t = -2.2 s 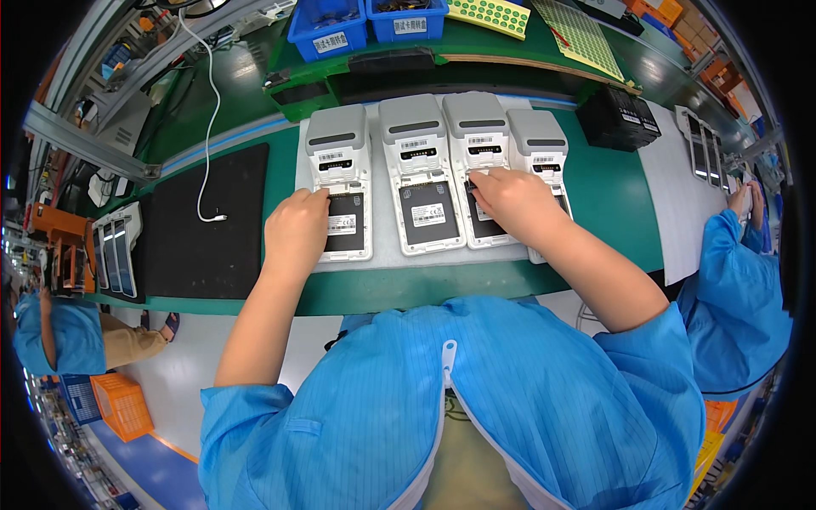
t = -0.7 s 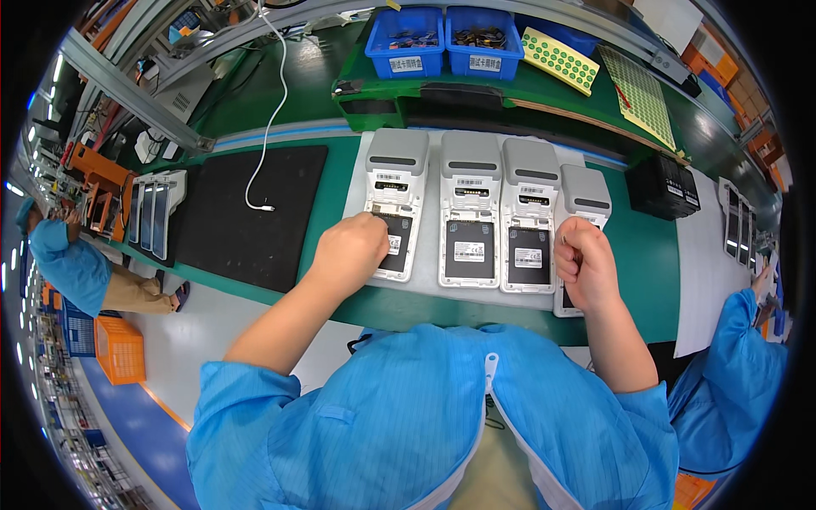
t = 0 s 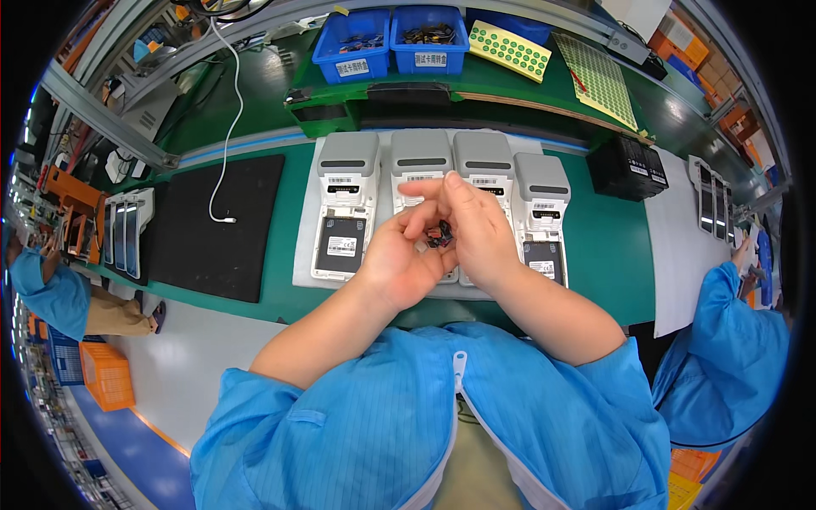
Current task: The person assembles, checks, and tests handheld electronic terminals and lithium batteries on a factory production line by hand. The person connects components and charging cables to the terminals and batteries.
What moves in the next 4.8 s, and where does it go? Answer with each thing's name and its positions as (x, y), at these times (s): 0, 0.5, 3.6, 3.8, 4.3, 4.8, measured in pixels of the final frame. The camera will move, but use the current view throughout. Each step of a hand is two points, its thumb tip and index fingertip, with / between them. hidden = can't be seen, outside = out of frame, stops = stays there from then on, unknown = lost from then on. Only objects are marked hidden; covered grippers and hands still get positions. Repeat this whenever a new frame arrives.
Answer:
white handheld terminal with empty battery bay: (543, 219) (543, 219) (659, 230) (712, 207) (655, 160) (659, 172)
white handheld terminal with empty battery bay: (344, 207) (344, 207) (344, 207) (344, 207) (345, 203) (339, 181)
bunch of small dark test cards: (439, 235) (336, 42) hidden hidden hidden hidden
left hand: (419, 205)/(444, 201) (330, 20)/(350, 30) unknown
right hand: (452, 173)/(406, 192) (632, 210)/(617, 204) (645, 309)/(655, 259) (680, 252)/(708, 238) (640, 200)/(668, 178) (593, 247)/(586, 219)

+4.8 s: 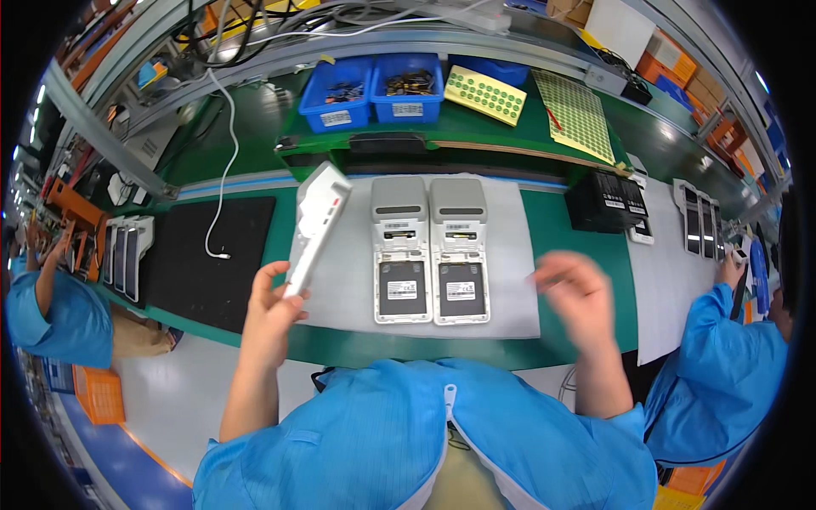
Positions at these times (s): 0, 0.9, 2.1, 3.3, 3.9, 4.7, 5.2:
white handheld terminal with empty battery bay: (315, 229) (675, 222) (660, 202) stops
white handheld terminal with empty battery bay: (459, 250) (459, 250) (459, 250) (693, 217) (672, 203) stops
white handheld terminal with empty battery bay: (402, 249) (402, 249) (402, 249) (402, 249) (394, 249) (502, 267) (649, 291)
left hand: (317, 308)/(289, 266) (349, 308)/(331, 263) (390, 332)/(371, 271) (368, 327)/(358, 272) (369, 329)/(368, 279) (387, 345)/(382, 290) unknown
right hand: (558, 285)/(551, 257) (678, 244)/(675, 244) (437, 330)/(473, 262) (686, 242)/(702, 246) (675, 221)/(683, 216) (524, 309)/(510, 285) (664, 318)/(657, 312)

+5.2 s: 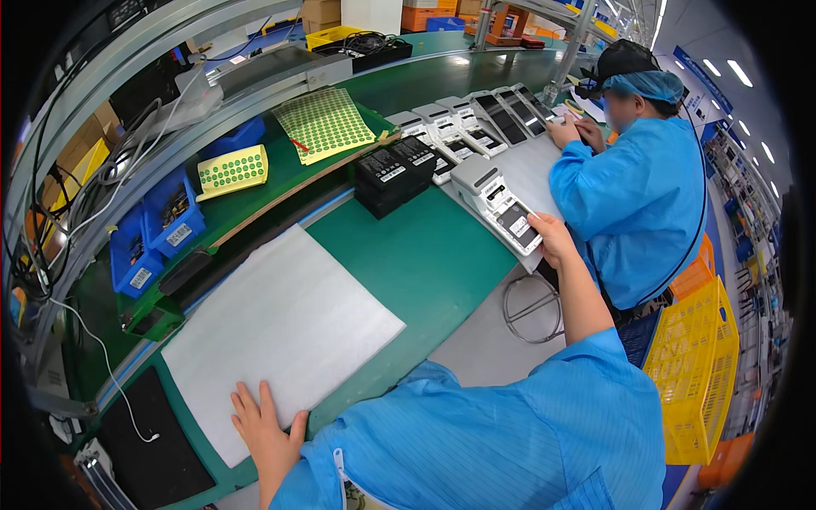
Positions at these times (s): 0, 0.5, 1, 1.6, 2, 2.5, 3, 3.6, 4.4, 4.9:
white handheld terminal with empty battery bay: (497, 207) (485, 199) (483, 201) stops
white handheld terminal with lit screen and battery: (111, 482) (111, 482) (111, 482) (107, 472) (152, 402) (287, 332) stops
white charging cable: (108, 366) (108, 366) (108, 366) (108, 366) (108, 366) (112, 368) (132, 359) (132, 354) (129, 345) (127, 343)
right hand: (529, 215)/(520, 215) (520, 202)/(520, 207) (381, 295)/(374, 287) (351, 310)/(338, 299) (195, 419)/(182, 405) (291, 278)/(256, 321) (294, 282)/(250, 332) (299, 276)/(251, 331) (295, 286)/(260, 337) (296, 285)/(260, 335)

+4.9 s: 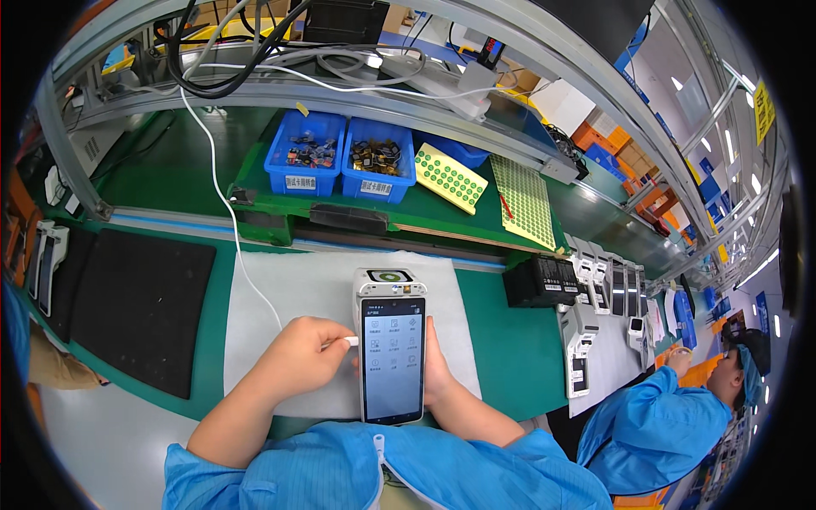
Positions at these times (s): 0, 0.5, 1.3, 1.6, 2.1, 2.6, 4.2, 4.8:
white handheld terminal with lit screen and battery: (391, 347) (392, 352) (390, 353) (387, 356) (408, 377) (470, 317) (449, 326) (449, 326)
white handheld terminal with lit screen and battery: (48, 269) (48, 269) (48, 269) (48, 269) (48, 269) (48, 269) (80, 266) (361, 332)
white charging cable: (233, 223) (233, 231) (254, 258) (244, 249) (235, 255) (198, 226) (195, 236) (195, 236)
left hand: (345, 344)/(353, 349) (346, 350)/(355, 353) (346, 350)/(353, 357) (349, 356)/(348, 360) (366, 385)/(368, 392) (270, 322)/(275, 304) (84, 301)/(79, 297) (316, 391)/(290, 335)
right hand: (432, 313)/(365, 326) (431, 317)/(366, 330) (431, 315)/(360, 324) (430, 316)/(358, 325) (456, 340)/(382, 353) (450, 317)/(506, 283) (367, 388)/(362, 344) (413, 301)/(354, 294)

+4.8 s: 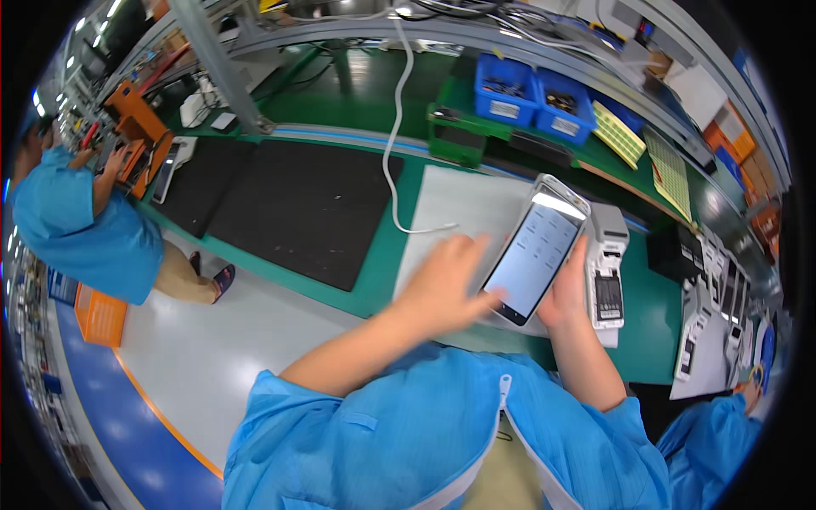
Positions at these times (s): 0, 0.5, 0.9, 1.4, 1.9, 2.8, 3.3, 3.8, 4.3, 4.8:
white handheld terminal with lit screen and battery: (538, 252) (544, 261) (548, 263) (537, 263) (540, 262) (539, 260) (531, 269) (532, 271) (528, 270) (569, 268)
white charging cable: (389, 147) (432, 137) (441, 140) (435, 130) (438, 134) (439, 121) (421, 116) (424, 154) (426, 152) (405, 136)
left hand: (495, 295)/(486, 236) (500, 240)/(497, 245) (510, 248)/(510, 252) (491, 259)/(488, 264) (497, 255)/(492, 262) (499, 253)/(493, 260) (495, 263)/(490, 268) (498, 258)/(489, 259) (493, 264)/(484, 261) (465, 238)/(467, 230)
right hand: (587, 232)/(537, 217) (574, 233)/(530, 228) (577, 235)/(531, 230) (564, 240)/(517, 235) (569, 238)/(522, 233) (567, 240)/(518, 236) (560, 245)/(514, 244) (561, 237)/(512, 239) (561, 244)/(511, 240) (606, 252)/(544, 240)

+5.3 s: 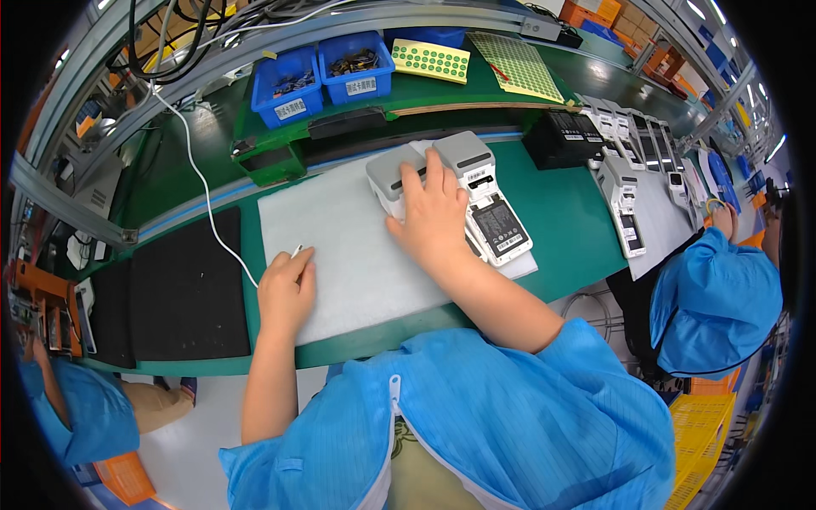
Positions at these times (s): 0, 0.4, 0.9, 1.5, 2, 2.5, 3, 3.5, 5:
white handheld terminal with lit screen and battery: (85, 316) (85, 316) (85, 316) (87, 311) (90, 304) (230, 289) (336, 263) (338, 262) (341, 270)
white charging cable: (205, 191) (220, 196) (244, 185) (301, 156) (295, 167) (226, 172) (237, 178) (190, 182) (207, 194)
left hand: (310, 266)/(310, 253) (321, 279)/(324, 270) (156, 288)/(146, 279) (101, 332)/(81, 340) (101, 321)/(94, 338) (233, 340)/(206, 311) (334, 307)/(297, 273) (288, 258)/(291, 257) (306, 290)/(307, 300)
right hand: (397, 216)/(415, 160) (351, 263)/(345, 218) (340, 250)/(334, 256) (374, 277)/(375, 278) (363, 279)/(368, 282) (367, 205)/(350, 201) (375, 227)/(352, 233) (390, 232)/(378, 233) (373, 236)/(343, 264)

